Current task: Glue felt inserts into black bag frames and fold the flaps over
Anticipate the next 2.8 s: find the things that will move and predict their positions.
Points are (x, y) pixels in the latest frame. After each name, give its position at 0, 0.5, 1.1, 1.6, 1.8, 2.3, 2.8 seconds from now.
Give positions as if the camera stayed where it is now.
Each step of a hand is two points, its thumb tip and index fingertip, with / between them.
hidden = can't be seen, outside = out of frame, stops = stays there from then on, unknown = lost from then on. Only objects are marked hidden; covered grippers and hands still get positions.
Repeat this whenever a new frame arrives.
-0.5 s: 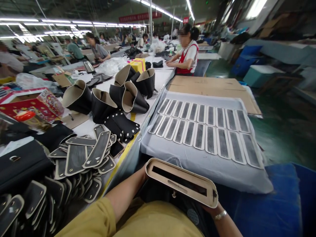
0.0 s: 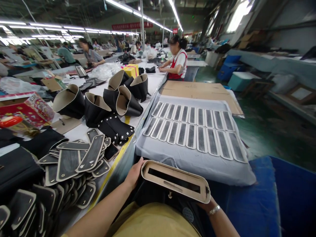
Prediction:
black leather bag body: (167, 196) (168, 197) (166, 197) (171, 190) (168, 190) (164, 191) (164, 192)
beige slotted oblong frame: (175, 181) (173, 177) (171, 178) (169, 178) (173, 176) stops
left hand: (146, 160)/(150, 163) (148, 162)/(151, 163) (148, 163)/(150, 166) (146, 168)/(147, 164) (145, 172)/(143, 163) (143, 167)/(145, 169) (145, 162)/(142, 170)
right hand: (197, 184)/(192, 186) (204, 175)/(195, 180) unknown

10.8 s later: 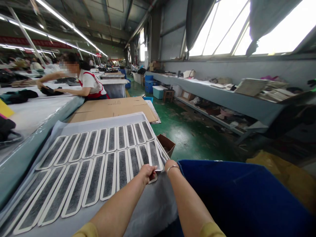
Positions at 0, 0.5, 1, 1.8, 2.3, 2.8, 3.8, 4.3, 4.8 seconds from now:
white-edged felt insert with black flap: (155, 155) (154, 152) (157, 151) (140, 121) hidden hidden hidden hidden hidden
left hand: (155, 164)/(156, 167) (154, 163)/(153, 166) (164, 161)/(160, 160) (125, 172)/(129, 166) unknown
right hand: (162, 165)/(165, 165) (163, 155)/(165, 155) (162, 144)/(160, 150) (135, 114)/(161, 109) unknown

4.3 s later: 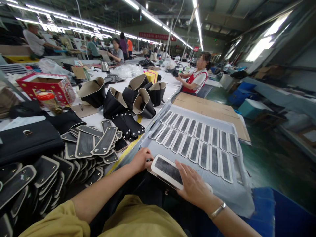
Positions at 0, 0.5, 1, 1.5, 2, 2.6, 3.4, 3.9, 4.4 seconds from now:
black leather bag body: (160, 194) (163, 193) (161, 193) (160, 193) (161, 193) (163, 193) (164, 192) (167, 195) (177, 203)
beige slotted oblong frame: (178, 181) (176, 185) (175, 179) (173, 176) (175, 178) (177, 182) (178, 178) (174, 176) (174, 178)
white-edged felt insert with black flap: (170, 172) (169, 168) (167, 178) (167, 174) (166, 173) (166, 172) (167, 172) (179, 181) (177, 179)
left hand: (153, 163)/(153, 162) (154, 167)/(156, 163) (151, 165)/(149, 159) (151, 162)/(152, 161) (149, 163)/(154, 158) (149, 162)/(155, 156) (156, 165)/(158, 159) (158, 187)/(165, 176) (178, 195)/(178, 194)
right hand: (179, 186)/(175, 163) (177, 180)/(175, 159) (177, 195)/(170, 170) (180, 189)/(170, 166) (178, 186)/(168, 167) (173, 186)/(168, 165) (171, 187)/(169, 165) (195, 187)/(192, 181) (200, 187)/(190, 179)

